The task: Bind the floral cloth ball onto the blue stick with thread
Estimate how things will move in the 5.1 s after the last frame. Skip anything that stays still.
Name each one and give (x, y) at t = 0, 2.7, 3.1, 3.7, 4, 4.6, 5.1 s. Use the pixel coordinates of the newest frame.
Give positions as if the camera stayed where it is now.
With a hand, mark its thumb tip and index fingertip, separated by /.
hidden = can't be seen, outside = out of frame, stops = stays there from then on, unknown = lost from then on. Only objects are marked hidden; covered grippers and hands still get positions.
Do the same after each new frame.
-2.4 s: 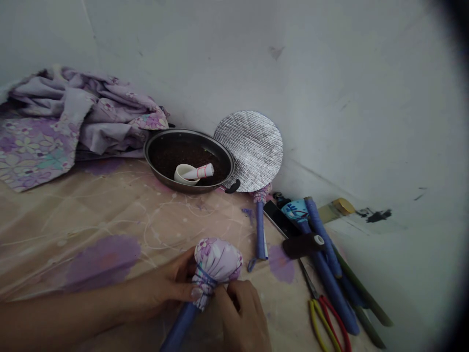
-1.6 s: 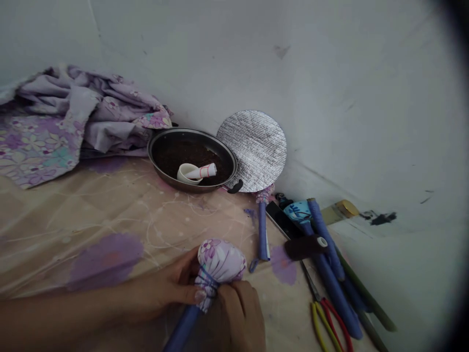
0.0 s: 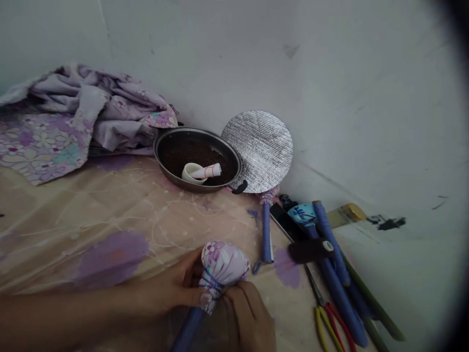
left hand: (209, 305)/(226, 259) (210, 301)/(224, 250) (211, 304)/(224, 251) (208, 301)/(221, 249) (203, 301)/(218, 249) stops

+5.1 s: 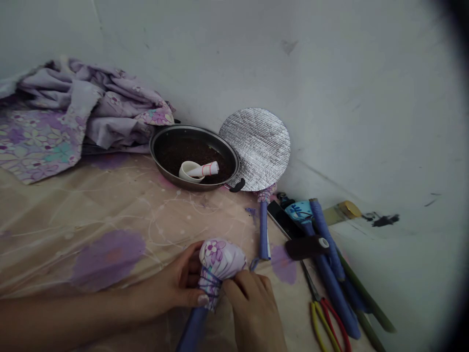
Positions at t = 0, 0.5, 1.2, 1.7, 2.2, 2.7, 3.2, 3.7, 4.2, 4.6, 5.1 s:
left hand: (202, 299)/(217, 244) (208, 264)/(216, 247) (203, 300)/(216, 247) (205, 294)/(217, 247) (207, 293)/(218, 247) (205, 295)/(219, 247) (208, 296)/(221, 246) (207, 290)/(220, 247) unknown
right hand: (239, 289)/(221, 299) (246, 289)/(224, 296) (246, 287)/(224, 293) (247, 289)/(227, 298) (246, 290)/(226, 301) (246, 288)/(226, 302) (239, 283)/(223, 297) (238, 281)/(219, 290) (244, 290)/(224, 294) (241, 283)/(222, 288) (245, 288)/(224, 289)

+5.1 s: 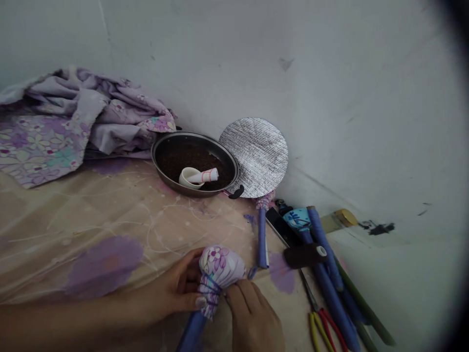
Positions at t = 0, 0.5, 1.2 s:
right hand: (243, 298)/(222, 299) (237, 292)/(221, 299) (223, 288)/(205, 303)

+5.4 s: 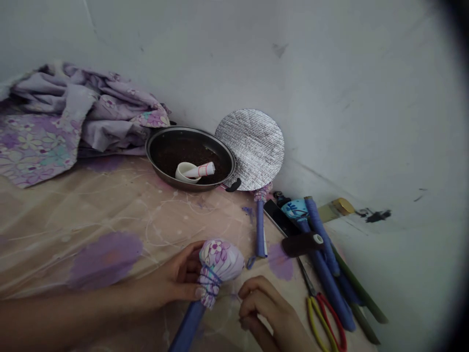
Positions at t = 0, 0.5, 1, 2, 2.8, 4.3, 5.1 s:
needle with dark thread: (236, 318) (221, 296) (220, 296) hidden hidden hidden hidden
left hand: (203, 295)/(215, 247) (198, 304)/(213, 248) (200, 300)/(212, 247) (200, 303)/(214, 248) (202, 305)/(216, 247) (204, 287)/(217, 248) (208, 288)/(219, 249)
right hand: (247, 306)/(240, 327) (238, 298)/(218, 307) (238, 298)/(216, 305) (235, 297)/(215, 307) (230, 296)/(216, 303) (225, 297)/(212, 299) (224, 296)/(213, 301)

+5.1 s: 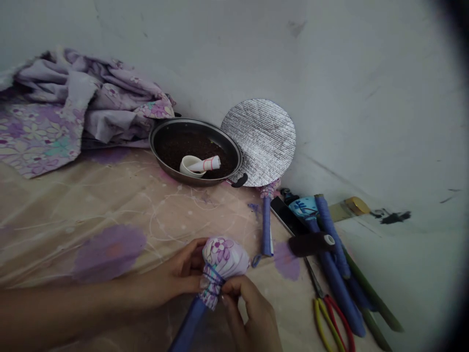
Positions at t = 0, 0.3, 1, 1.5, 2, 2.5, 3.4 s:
right hand: (228, 293)/(216, 298) (233, 295)/(219, 304) (231, 290)/(218, 302) (234, 294)/(219, 303) (232, 291)/(218, 303) (230, 291)/(217, 302) (235, 287)/(225, 293)

